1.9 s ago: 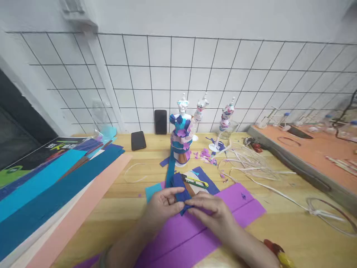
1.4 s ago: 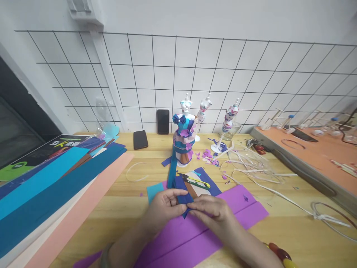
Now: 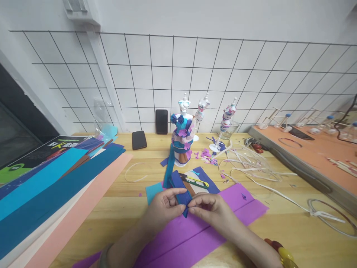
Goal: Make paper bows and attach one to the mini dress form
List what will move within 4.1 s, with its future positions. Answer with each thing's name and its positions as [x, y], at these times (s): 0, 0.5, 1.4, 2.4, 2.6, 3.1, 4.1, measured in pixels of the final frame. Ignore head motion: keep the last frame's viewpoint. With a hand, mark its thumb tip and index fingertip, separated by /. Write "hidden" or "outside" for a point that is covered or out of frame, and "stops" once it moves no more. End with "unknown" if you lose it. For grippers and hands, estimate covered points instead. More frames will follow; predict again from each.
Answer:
dark blue and teal layered paper strip: [182, 192] [182, 191] [185, 184] [183, 185] [183, 186] [188, 195] [186, 189]
left hand: [186, 206]/[186, 191] [188, 206]/[187, 191] [187, 208]/[189, 202] [185, 204]/[189, 208] [186, 204]/[190, 207] [190, 207]/[189, 204] [188, 205]/[187, 207]
right hand: [188, 209]/[188, 211] [190, 206]/[189, 211] [193, 203]/[190, 205] [192, 204]/[191, 203] stops

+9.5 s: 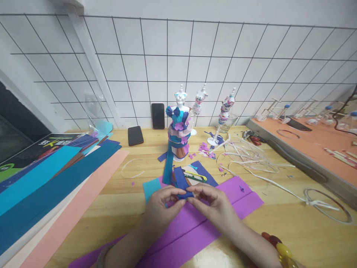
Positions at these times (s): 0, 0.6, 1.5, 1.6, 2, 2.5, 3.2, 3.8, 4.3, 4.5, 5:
dark blue and teal layered paper strip: [182, 185] [183, 185] [184, 185] [184, 185] [184, 185] [184, 185] [181, 186] [178, 197] [178, 193] stops
left hand: [184, 201]/[186, 194] [184, 200]/[187, 193] [184, 200]/[186, 196] [184, 200]/[187, 195] [184, 199]/[187, 198] [184, 198]/[188, 199] [186, 200]/[187, 195] [182, 195]/[182, 192] [183, 196]/[184, 187] [185, 199]/[184, 187] [186, 202]/[183, 184]
right hand: [189, 198]/[186, 192] [190, 199]/[185, 194] [191, 198]/[186, 196] [191, 198]/[186, 196] [191, 199]/[185, 197] [190, 198]/[186, 197] [188, 205]/[183, 206] [185, 213]/[179, 215] [187, 208]/[181, 209] [187, 208]/[181, 209] [188, 206]/[183, 208]

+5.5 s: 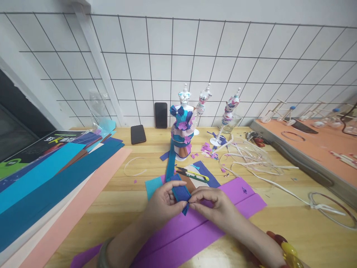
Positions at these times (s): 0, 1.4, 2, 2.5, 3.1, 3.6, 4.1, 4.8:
dark blue and teal layered paper strip: [181, 194] [185, 193] [183, 186] [184, 188] [183, 185] [183, 184] [184, 187] [185, 187]
left hand: [189, 207]/[187, 185] [192, 210]/[190, 186] [187, 203]/[188, 185] [186, 203]/[187, 182] [185, 200]/[189, 196] stops
right hand: [191, 204]/[189, 207] [194, 202]/[192, 201] [193, 199]/[190, 199] [193, 199]/[189, 197] stops

